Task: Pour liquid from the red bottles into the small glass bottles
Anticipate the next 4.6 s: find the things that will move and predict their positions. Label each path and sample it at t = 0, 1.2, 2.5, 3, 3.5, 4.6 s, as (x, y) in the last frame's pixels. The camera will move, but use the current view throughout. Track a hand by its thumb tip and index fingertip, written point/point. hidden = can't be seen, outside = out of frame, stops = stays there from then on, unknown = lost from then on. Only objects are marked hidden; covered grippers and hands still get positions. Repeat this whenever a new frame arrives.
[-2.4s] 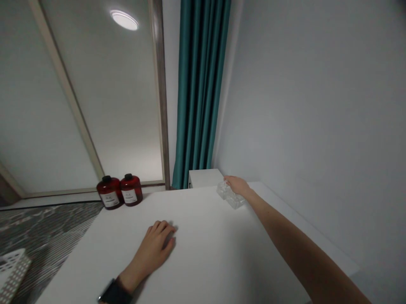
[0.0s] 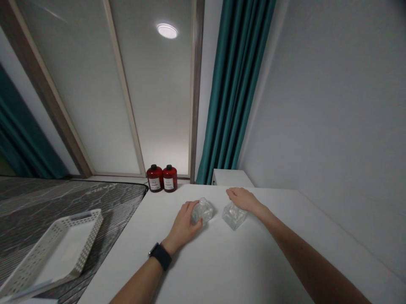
clear square glass bottle: (203, 211) (209, 221) (208, 220) (207, 221) (206, 221) (202, 226)
clear square glass bottle: (234, 215) (247, 201) stops
red bottle with white label: (170, 179) (170, 179) (170, 179) (171, 176) (171, 180) (181, 196)
small black bottle cap: (169, 167) (169, 167) (169, 167) (169, 167) hidden (181, 182)
white pump top with tube: (203, 202) (209, 211) (208, 212) (207, 213) (206, 212) (202, 218)
left hand: (199, 219)/(201, 203) (205, 224)/(207, 213) (202, 215)/(207, 210) (177, 180)/(179, 175) (172, 172)/(173, 170) (197, 217)/(201, 204)
right hand: (229, 190)/(230, 199) (222, 219)/(212, 208) (211, 229)/(209, 206) (211, 229)/(209, 206) (211, 230)/(210, 206) (207, 236)/(206, 208)

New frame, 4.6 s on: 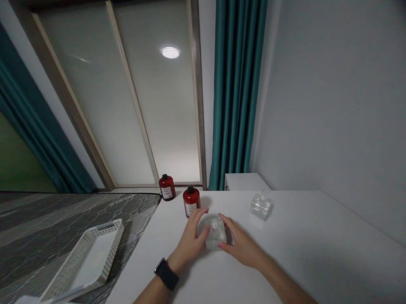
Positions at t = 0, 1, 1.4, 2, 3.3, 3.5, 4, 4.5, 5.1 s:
clear square glass bottle: (214, 233) (216, 235) (214, 236) (217, 237) (223, 240) stops
white pump top with tube: (214, 225) (215, 226) (213, 227) (216, 227) (222, 230) stops
left hand: (209, 223)/(212, 210) (216, 229)/(219, 228) (216, 231)/(210, 230) (218, 242)/(215, 226) (225, 248)/(218, 229) (225, 249)/(220, 229) (225, 249)/(219, 230) (224, 248)/(220, 229) (208, 226)/(209, 219)
right hand: (221, 244)/(218, 214) (218, 250)/(220, 210) (216, 251)/(220, 210) (223, 237)/(220, 213) (230, 233)/(225, 211) (226, 242)/(220, 214) (230, 236)/(223, 214) (223, 235)/(220, 214) (224, 253)/(220, 215)

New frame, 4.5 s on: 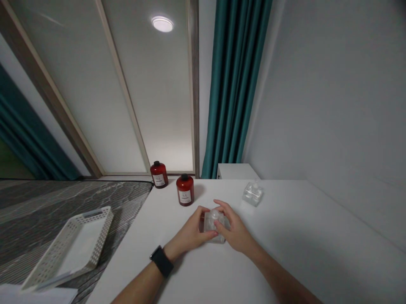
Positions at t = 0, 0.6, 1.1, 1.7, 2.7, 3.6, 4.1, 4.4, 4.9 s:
clear square glass bottle: (215, 226) (214, 225) (214, 226) (218, 214) (221, 204) stops
red bottle with white label: (185, 191) (185, 191) (186, 190) (187, 209) (209, 220) (209, 226) stops
small black bottle cap: (184, 177) (184, 177) (185, 176) (185, 194) (223, 218) stops
white pump top with tube: (215, 216) (214, 216) (214, 215) (218, 204) (221, 197) stops
left hand: (217, 233)/(212, 216) (201, 213)/(202, 206) (192, 182)/(185, 171) (193, 202)/(190, 190) (207, 233)/(210, 207) (207, 244)/(214, 210) stops
right hand: (215, 221)/(213, 202) (216, 237)/(213, 203) (215, 238)/(213, 203) (217, 221)/(220, 195) (221, 220)/(218, 214) (223, 220)/(218, 214) stops

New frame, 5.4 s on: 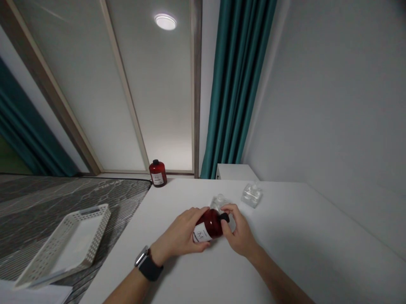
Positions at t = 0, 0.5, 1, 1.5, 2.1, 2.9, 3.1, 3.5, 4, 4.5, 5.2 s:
clear square glass bottle: (219, 204) (219, 204) (219, 204) (219, 204) (219, 204) (219, 204) (219, 204) (219, 204) (219, 204) (220, 212) (214, 220)
red bottle with white label: (208, 226) (208, 226) (208, 226) (209, 226) (208, 225) (207, 224) (208, 225) (202, 215) (194, 207) (189, 198) (189, 198)
small black bottle cap: (225, 218) (224, 217) (226, 218) (226, 218) (251, 196) (240, 209) (238, 211) hidden hidden hidden (239, 211)
white pump top with tube: (220, 198) (220, 198) (220, 198) (220, 198) (220, 198) (220, 198) (220, 198) (220, 198) (220, 198) (220, 198) (214, 209)
left hand: (206, 245)/(211, 210) (208, 244)/(211, 210) (207, 245)/(212, 210) (207, 246)/(211, 210) (206, 243)/(211, 209) (206, 243)/(210, 208) (206, 244)/(210, 209) (206, 230)/(202, 200) (198, 214)/(193, 193) (192, 205)/(186, 188) (206, 224)/(206, 204)
right hand: (224, 220)/(221, 211) (226, 220)/(222, 209) (225, 217)/(220, 216) (226, 217)/(219, 217) (248, 197)/(247, 192) (238, 211)/(238, 210) (239, 207)/(238, 204) (236, 204)/(231, 201) (226, 212)/(223, 208) (222, 213)/(226, 194) (217, 226)/(220, 197)

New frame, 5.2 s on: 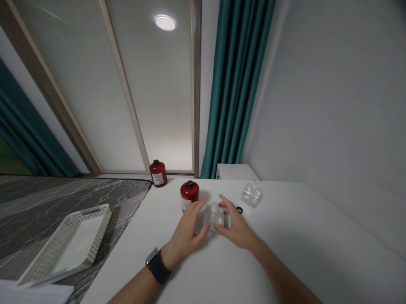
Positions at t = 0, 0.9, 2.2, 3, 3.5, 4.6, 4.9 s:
clear square glass bottle: (214, 218) (209, 225) (214, 229) stops
white pump top with tube: (214, 208) (208, 216) (223, 214) (224, 213) (225, 210) (229, 207) (241, 199)
left hand: (206, 223)/(207, 203) (207, 223)/(208, 213) (214, 225)/(218, 217) stops
right hand: (217, 225)/(220, 196) (213, 234)/(210, 203) (225, 212)/(221, 207) (224, 214)/(219, 207) (227, 209)/(222, 202) (229, 207)/(227, 197) (241, 195)/(241, 190)

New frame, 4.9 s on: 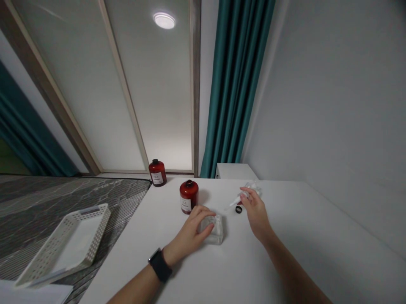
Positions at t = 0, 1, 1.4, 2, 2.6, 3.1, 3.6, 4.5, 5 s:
clear square glass bottle: (213, 230) (214, 229) (214, 229) (213, 229) (213, 229) (212, 229) (211, 228) (217, 219) (215, 217)
red bottle with white label: (189, 197) (189, 197) (189, 197) (189, 197) (189, 197) (189, 197) (189, 196) (197, 207) (195, 210)
white pump top with tube: (240, 198) (233, 207) (231, 211) (233, 210) (234, 205) (230, 203) stops
left hand: (212, 224)/(217, 217) (212, 224)/(217, 217) (211, 224)/(217, 217) (211, 224)/(217, 217) (211, 224)/(217, 218) (187, 206)/(190, 201) (196, 202)/(181, 183) (201, 218)/(194, 191) (202, 217)/(195, 192)
right hand: (241, 194)/(240, 190) (231, 207)/(227, 205) (227, 214)/(223, 209) (233, 217)/(227, 206) (230, 209)/(227, 201) (213, 229)/(211, 203) (210, 236)/(208, 207) (215, 222)/(213, 205) (213, 230)/(216, 200)

